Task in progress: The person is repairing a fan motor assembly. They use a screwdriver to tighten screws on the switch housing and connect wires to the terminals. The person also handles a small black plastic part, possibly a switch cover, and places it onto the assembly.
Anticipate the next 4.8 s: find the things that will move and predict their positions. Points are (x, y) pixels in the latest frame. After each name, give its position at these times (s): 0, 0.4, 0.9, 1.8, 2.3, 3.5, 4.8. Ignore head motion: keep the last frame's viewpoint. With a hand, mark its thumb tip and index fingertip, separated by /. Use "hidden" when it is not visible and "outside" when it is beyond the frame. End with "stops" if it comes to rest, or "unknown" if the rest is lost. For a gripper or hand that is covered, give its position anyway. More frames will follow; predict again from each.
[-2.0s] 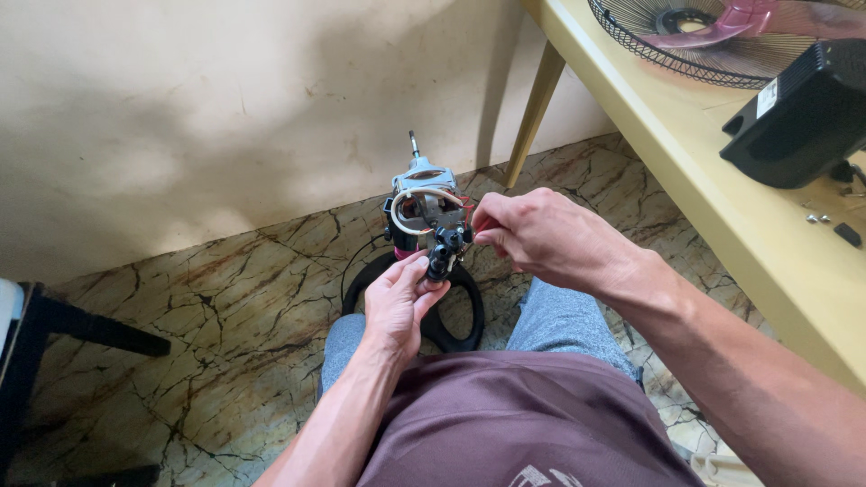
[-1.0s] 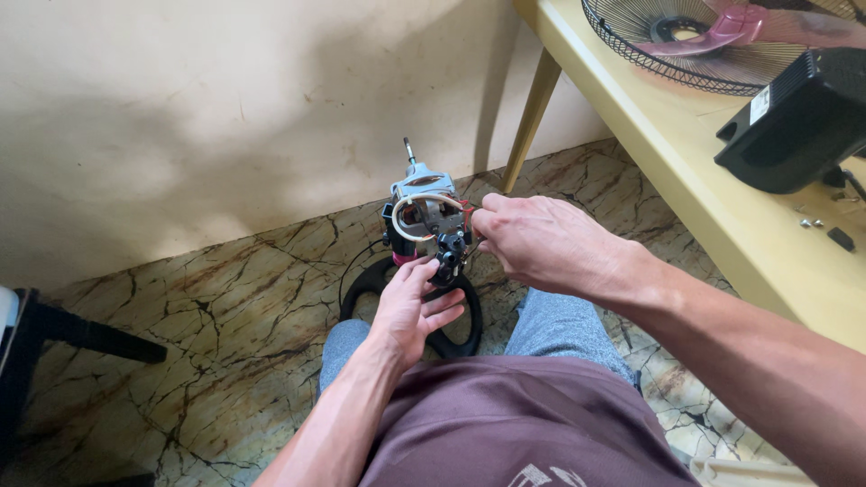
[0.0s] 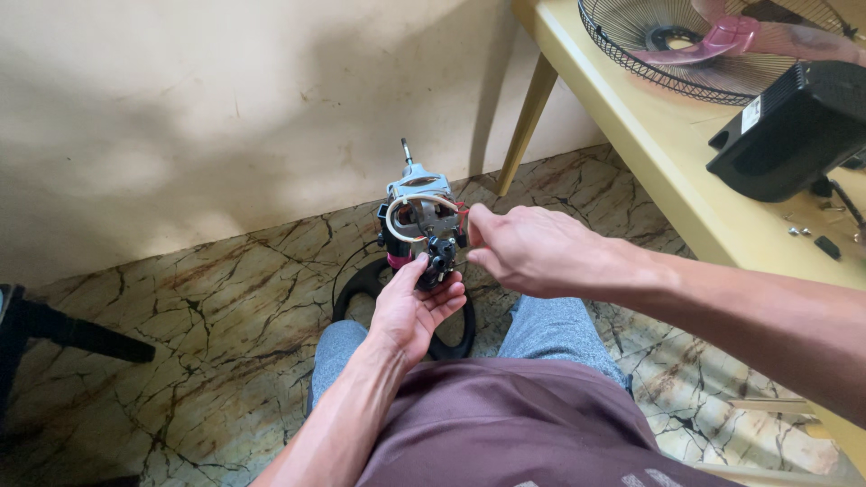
small red-handled screwdriver: hidden hidden hidden hidden hidden (556, 261) (835, 243)
left hand: (419, 257)/(443, 263) (420, 257)/(444, 265) (420, 258)/(443, 266) (422, 261)/(441, 267) (418, 256)/(440, 268) (384, 288)/(426, 292) (638, 230)/(635, 233)
right hand: (478, 258)/(491, 240) (490, 259)/(491, 246) (496, 269)/(487, 257) (496, 258)/(491, 247) (474, 262)/(491, 250) (544, 273)/(545, 289) (793, 245)/(801, 242)

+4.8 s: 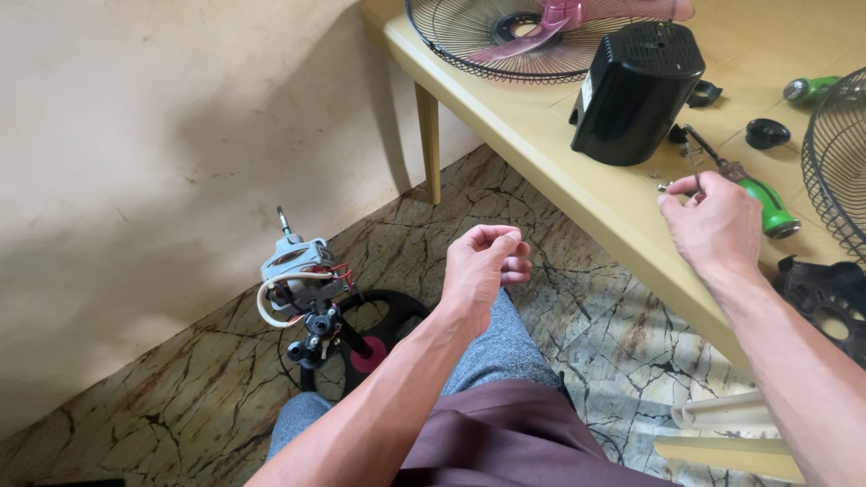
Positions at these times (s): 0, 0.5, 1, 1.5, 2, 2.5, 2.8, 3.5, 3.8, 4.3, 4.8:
small red-handled screwdriver: (698, 188) (682, 190) (682, 192) (688, 190) (524, 190) (404, 239) (354, 224) (310, 288) (336, 305) (374, 313) (391, 303)
small silver screw: (662, 187) hidden hidden hidden (508, 210) (396, 262) (353, 252) (356, 291) (357, 306) (358, 331) (370, 317)
left hand: (513, 233)/(515, 235) (508, 221)/(512, 224) (493, 222)/(496, 228) (470, 233)/(473, 237) (454, 229)/(459, 225) (347, 257)/(355, 248) (264, 265)/(274, 251) (271, 335)/(284, 332) (308, 336)/(320, 332) (349, 327)/(351, 318) (368, 314)/(372, 302)
right hand: (664, 200)/(673, 194) (658, 190)/(660, 186) (663, 182)/(671, 183) (669, 184)/(673, 186) (516, 204)/(520, 194) (399, 259)/(402, 250) (351, 245)/(353, 239) (305, 307)/(305, 297) (332, 325)/(333, 315) (360, 333)/(362, 320) (379, 314)/(379, 306)

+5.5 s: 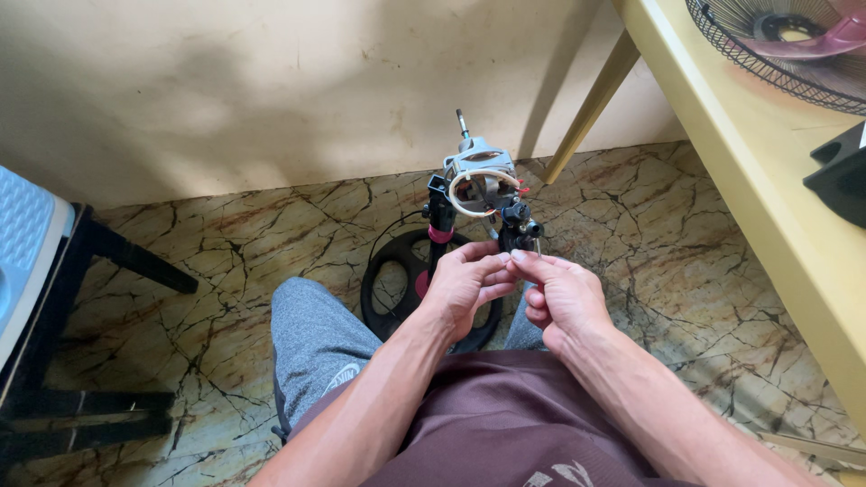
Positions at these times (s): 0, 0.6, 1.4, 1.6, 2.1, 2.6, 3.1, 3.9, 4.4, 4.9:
small red-handled screwdriver: (539, 248) (533, 250) (536, 264) (537, 274) (557, 272) (565, 264) (560, 259) (562, 255) (554, 243) (556, 242)
right hand: (522, 254)/(520, 261) (519, 255)/(521, 270) (521, 255)/(521, 263) (523, 254)/(518, 263) (553, 282)/(536, 278) (557, 275)/(554, 257) (550, 272)/(550, 257) (553, 266)/(551, 254) (548, 254)/(547, 241) (549, 253)/(546, 239)

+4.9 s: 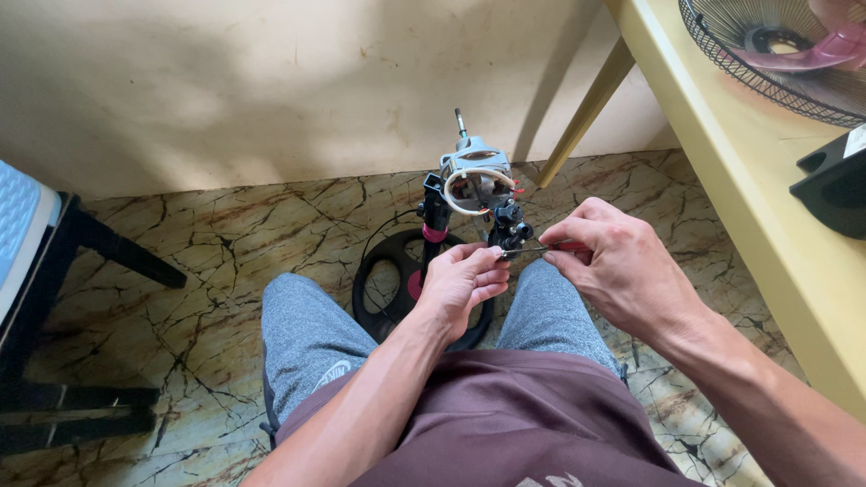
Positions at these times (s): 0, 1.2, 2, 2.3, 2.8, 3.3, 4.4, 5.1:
small red-handled screwdriver: (555, 248) (528, 235) (516, 232) (521, 227) (519, 229) (520, 224) (530, 218) (523, 230)
right hand: (548, 257)/(545, 243) (520, 238)/(519, 217) (509, 235)/(508, 217) (508, 232)/(508, 205) (506, 224)/(507, 197) (507, 225)/(494, 187) (510, 226)/(502, 196) (514, 232)/(496, 192)

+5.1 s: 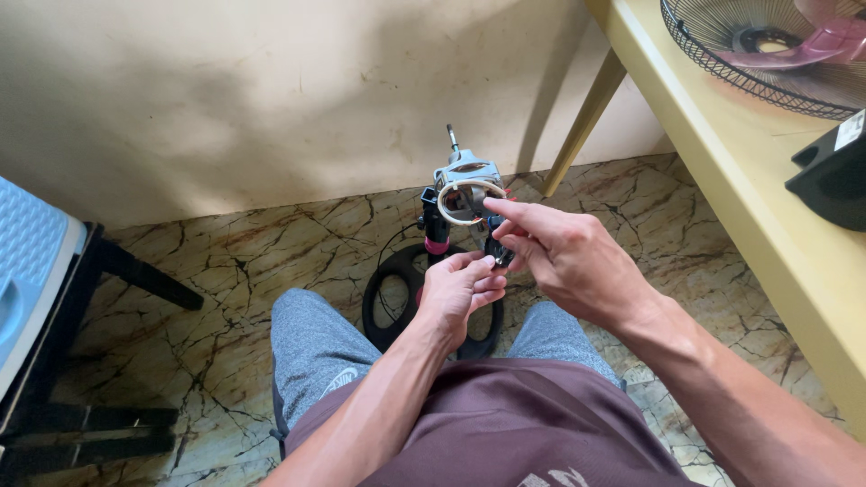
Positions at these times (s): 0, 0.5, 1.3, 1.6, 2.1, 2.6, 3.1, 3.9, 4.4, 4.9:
small red-handled screwdriver: (514, 238) (515, 242) (517, 237) (519, 236) (522, 248) (515, 253) (507, 257) hidden hidden hidden
left hand: (489, 259)/(489, 255) (490, 259)/(490, 256) (489, 259)/(489, 254) (485, 256)/(488, 253) (478, 241)/(502, 254) (451, 242)/(477, 248) (475, 229)/(503, 237) (475, 241)/(498, 239) stops
right hand: (506, 240)/(486, 202) (513, 236)/(498, 201) (516, 239)/(495, 195) (519, 233)/(505, 208) (524, 252)/(524, 242) (525, 259)/(525, 248) (510, 260)/(528, 251) (526, 268)/(524, 259) (509, 270)/(535, 268) (506, 272)/(529, 272)

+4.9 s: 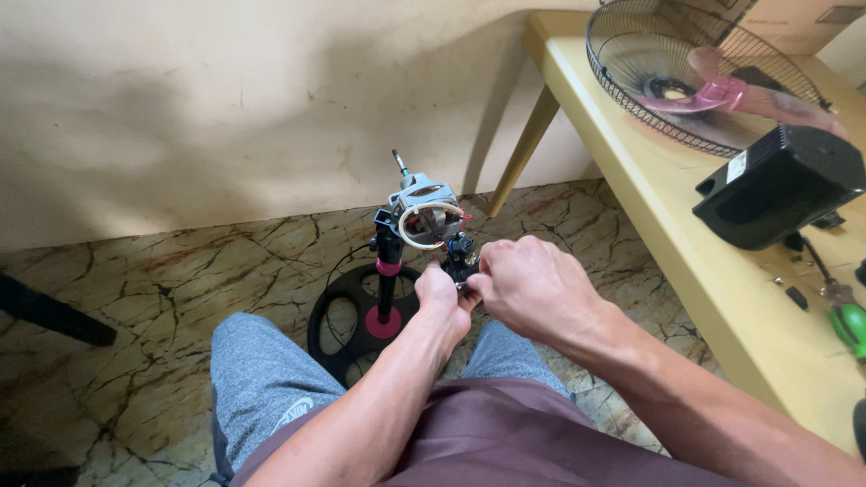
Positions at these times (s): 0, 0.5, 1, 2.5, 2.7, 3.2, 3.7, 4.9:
small red-handled screwdriver: hidden (472, 266) hidden hidden (484, 266) (509, 259) (491, 268) (472, 295)
left hand: (435, 259)/(456, 258) (426, 255)/(453, 254) (430, 258)/(453, 258) (424, 260)/(447, 262) (423, 252)/(448, 262) (395, 250)/(396, 255) (453, 288)/(401, 251) (393, 258)/(401, 258)
right hand: (474, 284)/(493, 285) (465, 277)/(468, 263) (453, 278)/(470, 277) (455, 283)/(478, 278) (473, 278)/(488, 272) (499, 261)/(505, 264) (503, 265)/(493, 269) (473, 300)/(461, 291)

